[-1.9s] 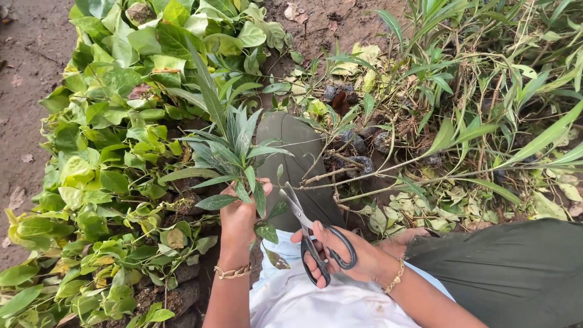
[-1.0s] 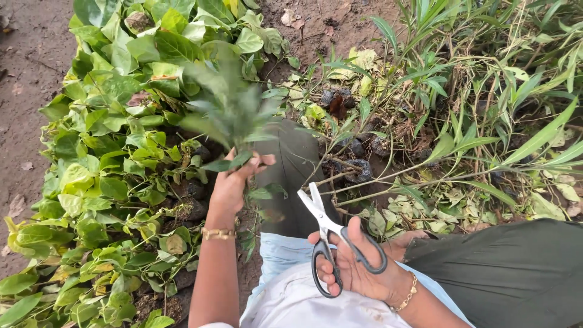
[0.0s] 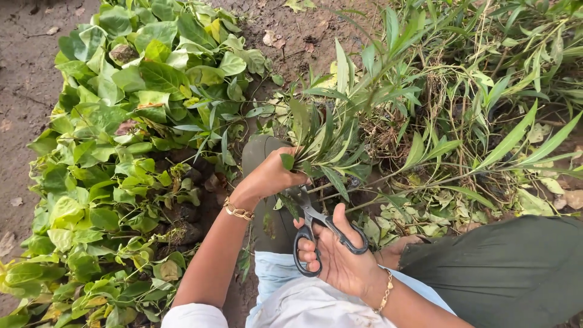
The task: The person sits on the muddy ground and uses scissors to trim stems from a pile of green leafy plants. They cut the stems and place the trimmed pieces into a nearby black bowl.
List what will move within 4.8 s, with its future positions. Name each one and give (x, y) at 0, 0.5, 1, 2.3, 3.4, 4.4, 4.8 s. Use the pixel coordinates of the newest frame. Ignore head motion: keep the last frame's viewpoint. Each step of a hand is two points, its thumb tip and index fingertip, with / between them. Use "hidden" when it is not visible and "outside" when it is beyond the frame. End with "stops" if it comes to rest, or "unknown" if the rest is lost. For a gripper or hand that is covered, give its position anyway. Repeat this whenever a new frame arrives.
black-handled scissors: (316, 221) (323, 231) (373, 283) (323, 228) (354, 176) (350, 181) (352, 181)
bunch of leafy cuttings: (330, 132) (324, 121) (251, 116) (284, 125) (329, 84) (379, 118) (386, 123)
left hand: (306, 182)/(307, 174) (304, 173)/(308, 159) (271, 169)/(271, 163) (291, 180)/(286, 173) (328, 140)/(322, 131) (349, 162)/(349, 149) (352, 169)/(353, 156)
right hand: (343, 201)/(299, 223) (345, 216)/(307, 235) (368, 318)/(364, 263) (324, 252)/(332, 218) (364, 196)/(369, 173) (357, 194)/(362, 183) (356, 198)/(363, 183)

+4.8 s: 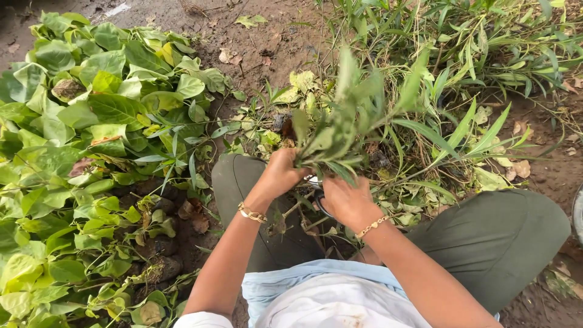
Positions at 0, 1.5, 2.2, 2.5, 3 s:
black-handled scissors: (317, 186) (319, 193) (383, 243) (356, 222) (352, 223)
bunch of leafy cuttings: (339, 126) (262, 98) (347, 125) (421, 145) (292, 97)
left hand: (314, 174)/(314, 162) (281, 142)/(281, 137) (343, 180)/(342, 171) (371, 188)/(368, 171) (305, 150)/(300, 140)
right hand: (323, 201)/(327, 186) (331, 210)/(328, 191) (382, 265)/(390, 237) (371, 237)/(371, 216) (353, 249)/(357, 220)

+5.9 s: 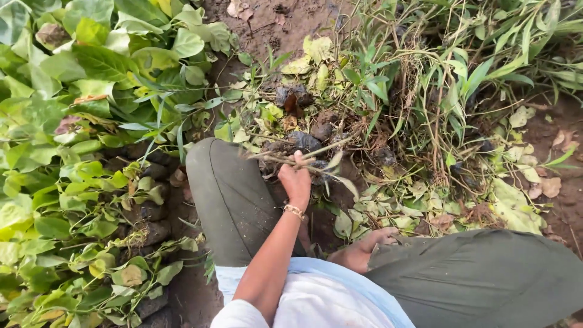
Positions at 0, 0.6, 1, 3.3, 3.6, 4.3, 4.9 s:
black-handled scissors: hidden hidden outside hidden hidden (342, 179) (167, 278)
woody seedling stems with black root bag: (305, 159) (362, 160) (361, 170) outside outside stops
small leafy sprig: hidden hidden hidden (146, 228) (154, 233) (132, 244) outside
left hand: (299, 154)/(307, 162) (376, 142)/(363, 161) (377, 163)/(350, 174) outside (199, 317)/(198, 325) (137, 256)/(136, 247) (93, 320)/(91, 313)

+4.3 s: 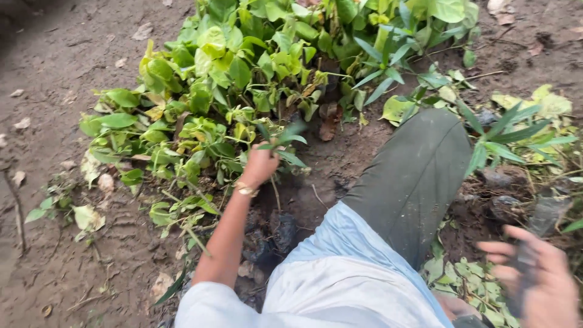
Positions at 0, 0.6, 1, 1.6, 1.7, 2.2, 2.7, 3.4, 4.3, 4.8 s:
black-handled scissors: (527, 260) (303, 196) (296, 205) (301, 208) (307, 207) (297, 201) (312, 216) outside outside outside
small leafy sprig: (282, 144) (217, 168) (228, 150) (233, 141) (233, 140) (232, 143) (241, 141) outside hidden hidden
slender narrow-leaved seedling: hidden hidden hidden hidden hidden hidden hidden hidden (467, 140) (555, 267)
left hand: (276, 155)/(278, 147) (244, 181)/(241, 173) (254, 173)/(250, 169) (257, 159)/(258, 160) (253, 157)/(254, 155) (251, 154)/(254, 159) (253, 152)/(257, 157) outside (497, 184)/(474, 178) (544, 233)/(531, 233)
right hand: (504, 269)/(515, 235) (314, 214)/(312, 190) (307, 220)/(304, 200) (313, 221)/(310, 206) (321, 219)/(316, 202) (310, 216)/(306, 197) (324, 230)/(320, 213) outside unknown

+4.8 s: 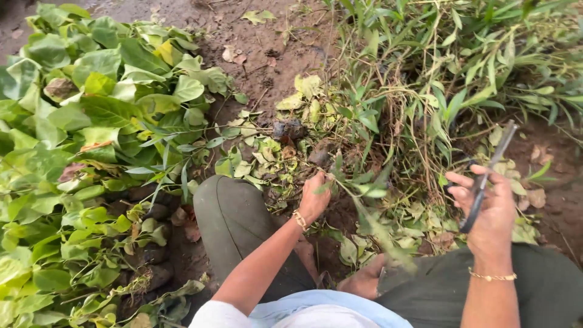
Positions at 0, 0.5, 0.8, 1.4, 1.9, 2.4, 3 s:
black-handled scissors: (483, 182) (385, 201) (364, 206) (361, 205) (363, 213) (356, 209) (390, 190)
slender narrow-leaved seedling: (355, 191) (297, 167) (286, 157) (297, 153) (292, 143) (298, 147) (312, 151)
left hand: (332, 178)/(330, 184) (326, 165)/(323, 165) (325, 164)/(316, 166) (336, 173)/(331, 175) (331, 164)/(329, 168) (339, 172)/(336, 174) (365, 184)/(360, 196)
right hand: (454, 189)/(478, 169) (378, 222)/(387, 201) (362, 221)/(371, 203) (358, 221)/(367, 204) (360, 230)/(369, 215) (357, 229)/(364, 209) (379, 213)/(398, 188)

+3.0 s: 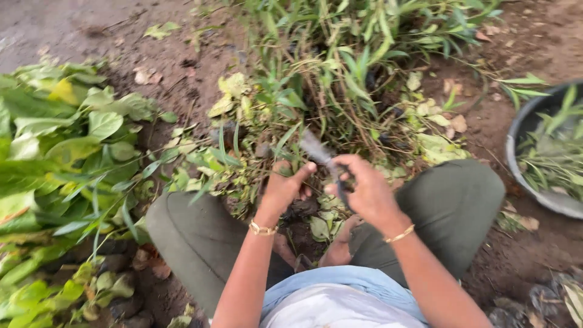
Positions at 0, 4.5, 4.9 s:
black-handled scissors: (330, 166) (465, 134) (448, 124)
tall narrow-leaved seedling: (98, 217) (118, 151) (303, 73)
left hand: (309, 168)/(308, 181) (174, 133)/(177, 137) (217, 77)/(223, 72)
right hand: (326, 190)/(337, 162) (440, 156)/(451, 139) (429, 141)/(452, 115)

